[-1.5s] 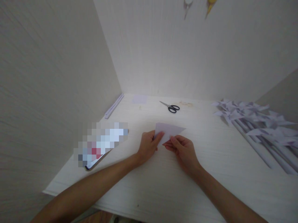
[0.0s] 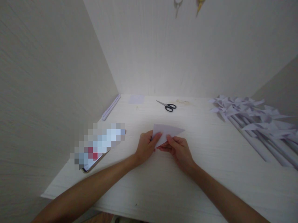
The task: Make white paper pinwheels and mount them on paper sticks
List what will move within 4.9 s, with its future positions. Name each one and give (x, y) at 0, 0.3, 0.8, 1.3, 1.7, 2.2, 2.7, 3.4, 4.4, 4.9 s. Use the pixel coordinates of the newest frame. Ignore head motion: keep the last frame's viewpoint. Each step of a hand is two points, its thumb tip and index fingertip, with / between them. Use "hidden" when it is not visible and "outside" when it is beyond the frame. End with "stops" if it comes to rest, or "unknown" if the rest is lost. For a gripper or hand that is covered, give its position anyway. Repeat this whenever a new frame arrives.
white square paper sheet: (164, 132) (161, 130) (162, 131) (162, 131) (163, 132) (163, 132) (163, 133) (166, 131) (177, 127) (190, 124)
left hand: (161, 133)/(159, 141) (158, 131)/(158, 138) (159, 132)/(158, 139) (159, 132)/(158, 139) (159, 133)/(158, 139) (159, 133)/(159, 140) (160, 133)/(159, 139) (165, 143)/(162, 151) (165, 140)/(162, 146) (152, 130)/(151, 135)
right hand: (167, 135)/(163, 143) (167, 136)/(168, 137) (169, 135)/(172, 138) (175, 131)/(172, 136) (174, 130)/(174, 134) (179, 130)/(177, 134) (178, 130)/(178, 136) (184, 126)/(188, 135) (173, 132)/(180, 142) (186, 127)/(191, 138)

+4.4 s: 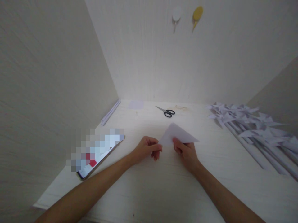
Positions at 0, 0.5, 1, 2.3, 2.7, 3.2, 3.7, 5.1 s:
white square paper sheet: (176, 133) (189, 130) (171, 136) (169, 136) (160, 145) (167, 138) (166, 140) (162, 145)
left hand: (164, 146)/(161, 152) (152, 135)/(150, 140) (165, 147)/(159, 155) (163, 148)/(157, 154) (165, 153)/(164, 155) (167, 149)/(163, 154) (155, 134)/(157, 139) (153, 132)/(150, 136)
right hand: (172, 138)/(178, 148) (185, 133)/(190, 144) (167, 142)/(175, 151) (174, 136)/(182, 149) (167, 144)/(172, 154) (174, 136)/(182, 149) (176, 135)/(183, 149) (170, 140)/(167, 139)

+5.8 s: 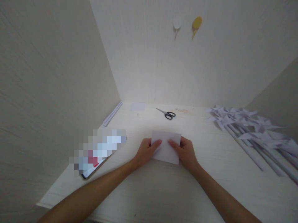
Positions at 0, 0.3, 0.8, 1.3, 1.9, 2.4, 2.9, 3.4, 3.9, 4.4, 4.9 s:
white square paper sheet: (166, 147) (166, 146) (169, 144) (171, 154) (171, 150) (170, 143) (169, 144) (166, 144) (161, 142) stops
left hand: (161, 140)/(161, 149) (162, 141)/(161, 151) (166, 153)/(162, 148) (160, 155)/(167, 141) (164, 155)/(166, 143) (157, 138)/(165, 151) (169, 159)/(163, 143) (171, 153)/(158, 130) (163, 142)/(154, 129) (161, 140)/(152, 129) (160, 139)/(152, 128)
right hand: (169, 141)/(169, 142) (168, 143)/(169, 140) (167, 144)/(169, 140) (172, 139)/(170, 141) (174, 138)/(174, 140) (169, 145)/(171, 144) (167, 146)/(166, 140) (163, 150)/(164, 142) (163, 151)/(162, 145) (163, 149)/(163, 146) (164, 148)/(164, 147)

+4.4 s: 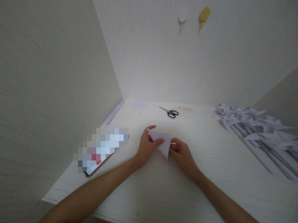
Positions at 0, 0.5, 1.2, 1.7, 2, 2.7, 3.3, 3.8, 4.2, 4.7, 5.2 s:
white square paper sheet: (162, 141) (162, 140) (164, 147) (168, 142) (165, 144) stops
left hand: (164, 139)/(155, 127) (163, 138)/(155, 127) (168, 143)/(160, 129) (161, 136)/(161, 132) (159, 134)/(160, 130) (155, 131)/(159, 131) (154, 130)/(158, 132) (155, 130)/(159, 132) stops
right hand: (166, 148)/(166, 145) (166, 147)/(167, 146) (170, 141)/(170, 144) (176, 141)/(175, 145) (174, 144)/(174, 148) (172, 145)/(173, 149) (171, 142)/(175, 147) (171, 143)/(174, 149) (170, 143)/(175, 148) stops

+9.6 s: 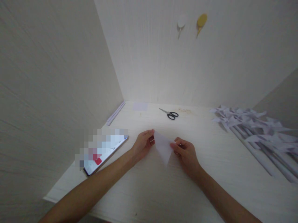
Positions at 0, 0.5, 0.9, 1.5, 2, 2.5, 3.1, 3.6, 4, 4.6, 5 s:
left hand: (155, 130)/(157, 134) (156, 131)/(159, 135) (154, 129)/(158, 132) (154, 130)/(157, 133) (153, 130)/(156, 132) (153, 130)/(156, 134) (156, 132)/(158, 139) (156, 133)/(158, 139) (157, 132)/(159, 139) (160, 135)/(161, 142) (160, 137)/(160, 145)

